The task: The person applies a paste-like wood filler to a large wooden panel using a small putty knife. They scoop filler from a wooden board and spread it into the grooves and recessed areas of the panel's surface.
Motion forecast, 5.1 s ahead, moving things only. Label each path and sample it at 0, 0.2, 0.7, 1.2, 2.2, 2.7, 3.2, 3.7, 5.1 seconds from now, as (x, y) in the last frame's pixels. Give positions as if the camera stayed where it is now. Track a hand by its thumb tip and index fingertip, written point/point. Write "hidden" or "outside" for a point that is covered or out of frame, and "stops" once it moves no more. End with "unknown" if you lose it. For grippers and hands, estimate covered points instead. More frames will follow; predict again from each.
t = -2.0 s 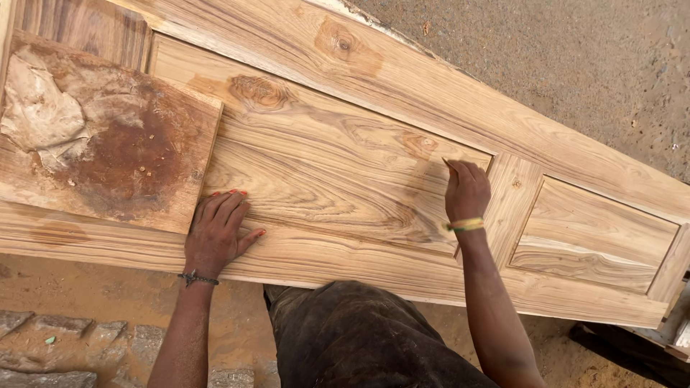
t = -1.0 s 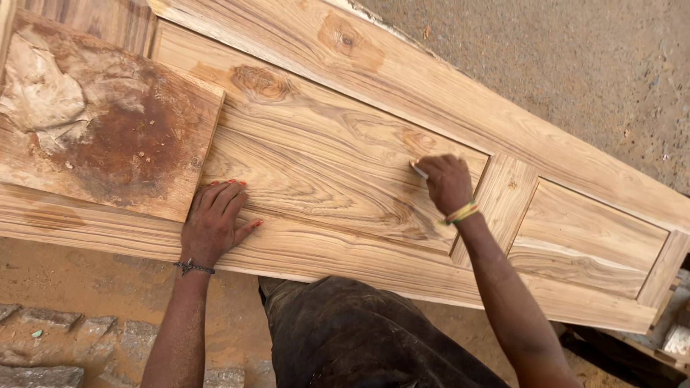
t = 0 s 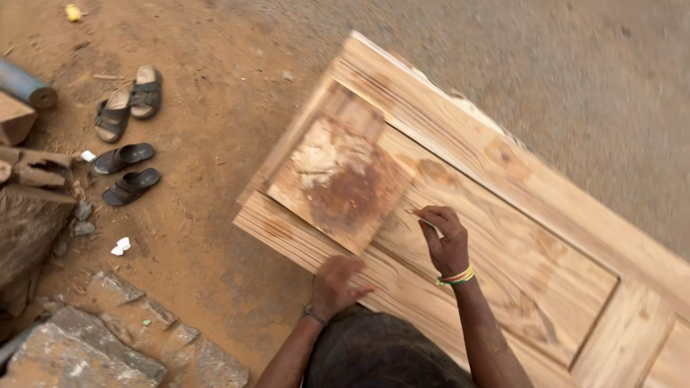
small white putty knife: (413, 212) (380, 201) (340, 170) (334, 166) (340, 237) (385, 262) (497, 312) (589, 354) (597, 311)
square wooden board with filler: (340, 183) (340, 183) (340, 183) (340, 183) (296, 204) (344, 219) (478, 263) (552, 306) (526, 280)
left hand: (373, 288)/(360, 262) (296, 223)/(273, 203) (297, 190)/(281, 176) (286, 184)/(274, 171) (219, 207)/(212, 201) (267, 205)/(264, 196) (421, 221)/(416, 215) (496, 269)/(487, 256) (470, 255)/(455, 246)
right hand: (423, 220)/(418, 209) (389, 207)/(381, 197) (350, 177)/(339, 167) (342, 172)/(334, 169) (349, 237)/(346, 232) (391, 264)/(387, 262) (500, 319)/(497, 312) (602, 360)/(591, 353) (599, 313)/(603, 310)

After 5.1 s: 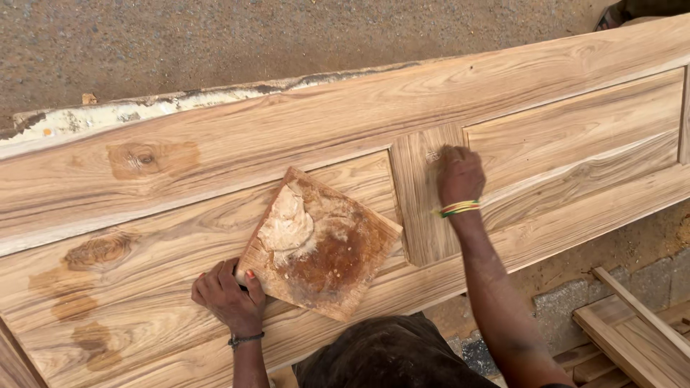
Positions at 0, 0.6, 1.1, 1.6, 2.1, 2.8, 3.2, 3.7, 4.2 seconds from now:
small white putty knife: (440, 154) (464, 153) (433, 165) (441, 169) (450, 172) (446, 168) (423, 221) (332, 240) (327, 239)
square wooden board with filler: (318, 244) (318, 248) (304, 244) (315, 247) (320, 237) (318, 243) (322, 250) (324, 263) (319, 259)
left hand: (247, 268)/(233, 261) (251, 270)/(236, 264) (238, 275)/(230, 264) (249, 271)/(238, 264) (255, 265)/(246, 263) (253, 272)/(244, 266) (252, 266)/(240, 263) (264, 269)/(250, 266) (264, 266)/(248, 262)
right hand: (443, 156)/(445, 148) (476, 162)/(470, 151) (446, 176)/(434, 171) (460, 172)/(442, 171) (462, 179)/(446, 179) (463, 172)/(449, 170) (433, 223)/(421, 219) (346, 239)/(330, 243) (347, 243)/(323, 244)

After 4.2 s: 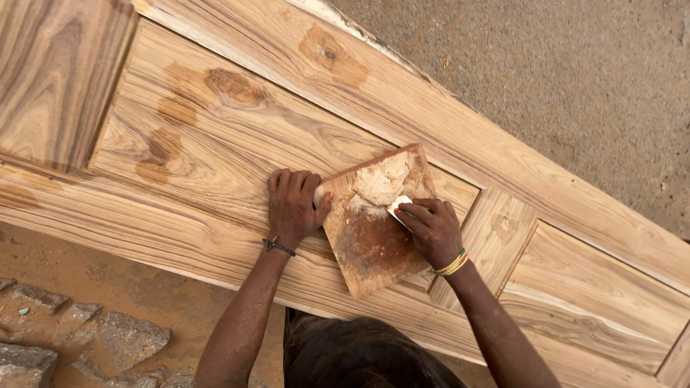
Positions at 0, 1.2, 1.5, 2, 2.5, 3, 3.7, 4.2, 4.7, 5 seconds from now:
small white putty knife: (399, 207) (481, 230) (493, 238) (471, 200) (501, 214) (520, 217) (526, 228) (505, 201) (485, 252) (511, 198)
square wooden board with filler: (379, 219) (374, 207) (376, 206) (372, 205) (373, 209) (379, 214) stops
left hand: (330, 191)/(317, 180) (323, 181)/(307, 171) (322, 181)/(305, 173) (318, 180)/(301, 171) (321, 179)/(304, 172) (329, 191)/(316, 184) (329, 202)/(306, 193) stops
right hand: (412, 222)/(395, 207) (473, 238)/(481, 222) (494, 242)/(492, 235) (470, 207)/(473, 202) (509, 226)/(509, 215) (527, 226)/(521, 219) (538, 242)/(523, 235) (513, 207)/(508, 201) (498, 257)/(492, 252) (523, 205)/(518, 202)

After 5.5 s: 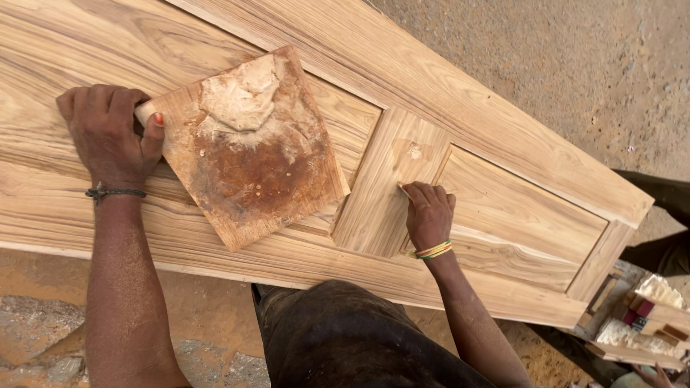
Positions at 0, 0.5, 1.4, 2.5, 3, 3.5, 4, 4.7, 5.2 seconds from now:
small white putty knife: (403, 190) (407, 164) (354, 139) (399, 192) (388, 166) (360, 191) (356, 191) (378, 178) (375, 181)
square wooden board with filler: (252, 147) (247, 145) (219, 120) (224, 131) (223, 124) (223, 123) (219, 118) (217, 111) (213, 115)
left hand: (157, 119)/(140, 115) (144, 113)/(132, 110) (115, 78)/(101, 79) (117, 99)/(106, 102) (113, 90)/(103, 90) (112, 82)/(101, 85) (104, 76)/(90, 76) (98, 60)/(84, 56) (93, 68)/(78, 67)
right hand: (412, 199)/(406, 188) (411, 167)/(406, 150) (357, 147)/(359, 133) (410, 189)/(397, 180) (391, 172)/(387, 162) (363, 195)/(357, 187) (356, 204)/(357, 185) (378, 182)/(383, 176) (372, 189)/(374, 179)

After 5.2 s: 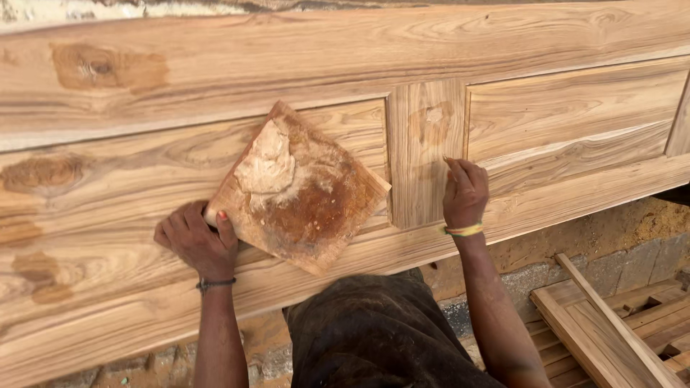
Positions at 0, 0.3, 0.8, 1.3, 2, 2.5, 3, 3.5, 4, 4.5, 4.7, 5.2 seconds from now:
small white putty knife: (446, 161) (425, 195) (425, 156) (474, 184) (453, 197) (453, 170) (464, 200) (466, 210) (452, 210) (473, 199) (460, 196) (454, 207)
square wooden board with filler: (299, 188) (297, 196) (302, 185) (309, 187) (311, 186) (311, 188) (308, 185) (299, 172) (300, 173) (297, 169) (298, 173) (298, 176)
left hand: (219, 213)/(204, 210) (218, 217)/(206, 213) (226, 212)/(218, 206) (237, 217)/(223, 211) (243, 218)/(227, 208) (237, 220)/(220, 211) (232, 219)/(211, 207) (228, 206)/(203, 196) (230, 202)/(206, 197) (225, 192)/(202, 188) (225, 194)/(201, 191) (225, 197)/(201, 196)
right hand: (446, 168)/(444, 159) (431, 205)/(422, 194) (440, 160)/(424, 160) (480, 176)/(466, 182) (460, 201)/(450, 197) (462, 166)/(451, 166) (471, 203)/(462, 195) (468, 215)/(470, 206) (449, 220)/(453, 205) (473, 204)/(474, 198) (460, 200)/(463, 191) (457, 216)/(456, 206)

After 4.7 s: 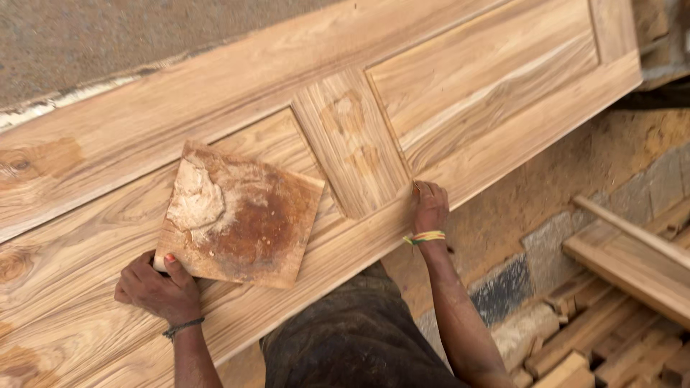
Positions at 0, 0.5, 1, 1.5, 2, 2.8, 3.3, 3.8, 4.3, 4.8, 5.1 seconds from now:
small white putty knife: (415, 184) (409, 197) (404, 201) (391, 204) (367, 238) (432, 192) (370, 224) (387, 225) (392, 231) (367, 245) (415, 208)
square wooden board with filler: (239, 216) (242, 217) (242, 213) (245, 218) (250, 217) (251, 217) stops
left hand: (166, 254)/(156, 258) (168, 257)/(158, 262) (169, 258)/(156, 258) (174, 260)/(160, 262) (177, 249)/(161, 250) (180, 255)/(168, 256) (185, 257)/(170, 259) stops
right hand: (416, 188)/(416, 179) (415, 204)/(410, 195) (410, 212)/(400, 200) (401, 217)/(392, 207) (374, 243)/(361, 230) (438, 198)/(434, 189) (372, 223)/(372, 216) (393, 230)/(388, 217) (395, 230)/(393, 223) (373, 251)/(368, 241) (421, 213)/(416, 204)

